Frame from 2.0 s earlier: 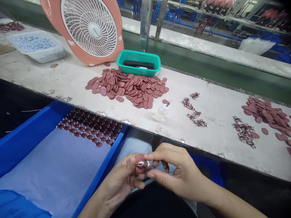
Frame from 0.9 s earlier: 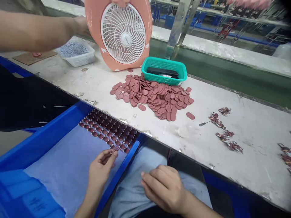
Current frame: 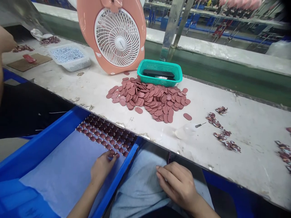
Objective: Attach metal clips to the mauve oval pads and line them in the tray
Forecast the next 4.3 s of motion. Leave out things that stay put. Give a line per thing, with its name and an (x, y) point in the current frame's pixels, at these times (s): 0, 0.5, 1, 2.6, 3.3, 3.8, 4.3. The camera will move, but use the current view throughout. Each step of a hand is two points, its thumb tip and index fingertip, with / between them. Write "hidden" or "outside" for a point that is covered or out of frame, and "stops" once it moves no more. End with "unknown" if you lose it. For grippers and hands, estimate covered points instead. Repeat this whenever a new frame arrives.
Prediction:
clear plastic glue bottle: (184, 132) (184, 132) (205, 153) outside outside outside outside
mauve oval pad with metal clip: (114, 156) (117, 156) (120, 156) stops
mauve oval pad: hidden hidden (177, 157) (172, 181) (172, 183) stops
left hand: (117, 154)/(115, 155) (152, 122)/(152, 113) (175, 148)/(175, 155) (176, 180)/(171, 170) (176, 182)/(171, 170) stops
right hand: (162, 172)/(158, 170) (182, 138)/(195, 124) (191, 157)/(191, 146) outside/(235, 204) outside/(229, 202) outside/(227, 199) outside/(226, 193)

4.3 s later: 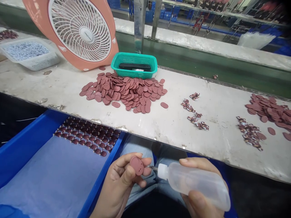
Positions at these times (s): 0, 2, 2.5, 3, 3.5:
clear plastic glue bottle: (195, 183) (164, 119) stops
mauve oval pad: (137, 166) hidden (150, 174) (148, 174) (150, 177)
small metal clip: hidden (207, 155) (161, 166) (154, 173) (154, 178)
right hand: (193, 192)/(183, 164) (206, 160)/(202, 152) (162, 171)/(161, 163) (159, 176)/(154, 171) (159, 180)/(155, 179)

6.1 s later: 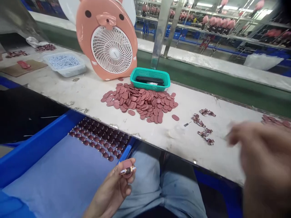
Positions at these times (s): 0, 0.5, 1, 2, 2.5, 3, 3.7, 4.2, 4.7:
clear plastic glue bottle: (176, 131) (176, 131) (176, 131) (176, 131) (176, 131) (177, 138) (176, 169) (189, 182) (212, 205)
mauve oval pad: (127, 167) (132, 187) (122, 162) (110, 163) hidden hidden hidden hidden hidden
small metal clip: (128, 171) (134, 196) (118, 167) hidden hidden hidden hidden hidden hidden
mauve oval pad: hidden hidden hidden hidden hidden (148, 134) (141, 164) (157, 174) (157, 175)
left hand: (124, 164)/(133, 161) (127, 178)/(139, 177) (120, 168)/(119, 169) (115, 161)/(115, 163) (142, 123)/(140, 118) (145, 133)/(146, 135) (145, 163)/(142, 156) (154, 176)/(157, 163) (158, 177)/(159, 166)

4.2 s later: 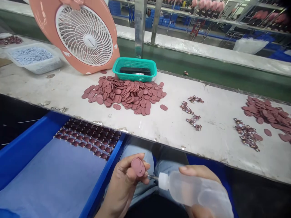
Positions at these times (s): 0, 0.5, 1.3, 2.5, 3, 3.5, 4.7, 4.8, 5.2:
clear plastic glue bottle: (172, 170) (190, 191) (189, 188) (171, 120) (164, 113) stops
mauve oval pad: (138, 167) (139, 168) (138, 168) (112, 150) (125, 155) (142, 160) (151, 174) stops
small metal clip: hidden hidden hidden hidden (198, 123) (195, 140) (158, 172) (158, 174) (155, 177)
left hand: (133, 170)/(141, 156) (137, 170)/(142, 158) (135, 170)/(141, 158) (116, 148)/(114, 141) unknown

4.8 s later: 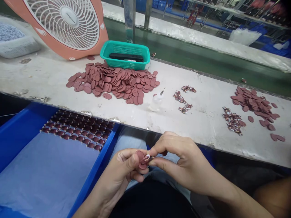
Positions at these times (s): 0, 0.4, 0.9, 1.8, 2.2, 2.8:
mauve oval pad: (141, 159) (139, 160) (137, 162) (137, 162) (135, 170) (135, 164)
small metal clip: (147, 159) (144, 162) (143, 164) (142, 165) (140, 170) (139, 164)
left hand: (143, 151)/(149, 159) (142, 152)/(148, 160) (143, 153)/(148, 160) (141, 154)/(146, 159) (139, 159)/(144, 167) (130, 150)/(143, 156)
right hand: (151, 160)/(150, 159) (147, 162)/(146, 162) (148, 163)/(146, 165) (147, 163)/(145, 169) (144, 175)/(138, 166) (144, 164)/(137, 162)

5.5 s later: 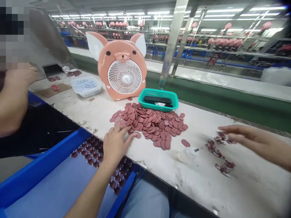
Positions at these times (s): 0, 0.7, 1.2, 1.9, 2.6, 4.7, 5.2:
clear plastic glue bottle: (186, 156) (184, 181) (178, 205) outside outside (174, 151) (173, 148)
mauve oval pad: hidden (160, 196) (154, 209) outside outside hidden hidden
left hand: (134, 133)/(131, 128) (149, 194)/(157, 190) (153, 217)/(152, 196) outside/(160, 205) outside/(160, 207) unknown
right hand: (227, 128)/(219, 131) (178, 189)/(173, 182) (181, 211)/(173, 189) outside outside (180, 166)/(186, 147) (231, 160)/(234, 158)

